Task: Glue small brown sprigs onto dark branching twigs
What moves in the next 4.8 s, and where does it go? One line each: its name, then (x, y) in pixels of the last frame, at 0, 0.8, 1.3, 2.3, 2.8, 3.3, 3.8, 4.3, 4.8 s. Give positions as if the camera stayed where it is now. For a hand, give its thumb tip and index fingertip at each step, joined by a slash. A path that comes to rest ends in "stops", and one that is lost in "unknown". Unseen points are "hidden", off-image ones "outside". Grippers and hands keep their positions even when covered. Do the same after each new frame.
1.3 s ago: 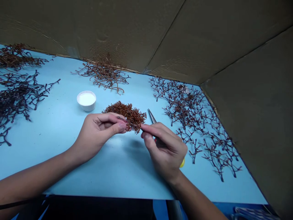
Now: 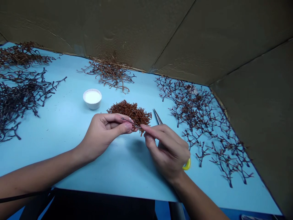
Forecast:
dark branching twig: (134, 124) (151, 125) (157, 126) (154, 124) (150, 125) (147, 126) stops
left hand: (135, 125)/(134, 123) (134, 124)/(133, 122) (125, 124)/(127, 121) (135, 124)/(125, 121) (134, 124)/(130, 121) (134, 122)/(127, 120) stops
right hand: (147, 132)/(141, 125) (150, 126)/(149, 125) (151, 127)/(152, 128) (153, 126)/(152, 126) (147, 129)/(147, 132) (144, 130)/(146, 133) (142, 128)/(145, 132) stops

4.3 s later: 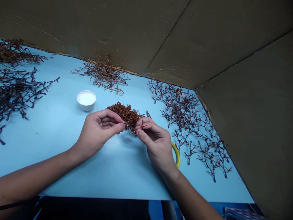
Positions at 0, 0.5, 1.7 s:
dark branching twig: (139, 127) (139, 128) (137, 138)
small brown sprig: (126, 125) (126, 125) (127, 133)
left hand: (127, 125)/(121, 122) (126, 124)/(121, 122) (130, 135)/(122, 128)
right hand: (136, 129)/(138, 133) (135, 128)/(138, 133) (134, 136)/(135, 137)

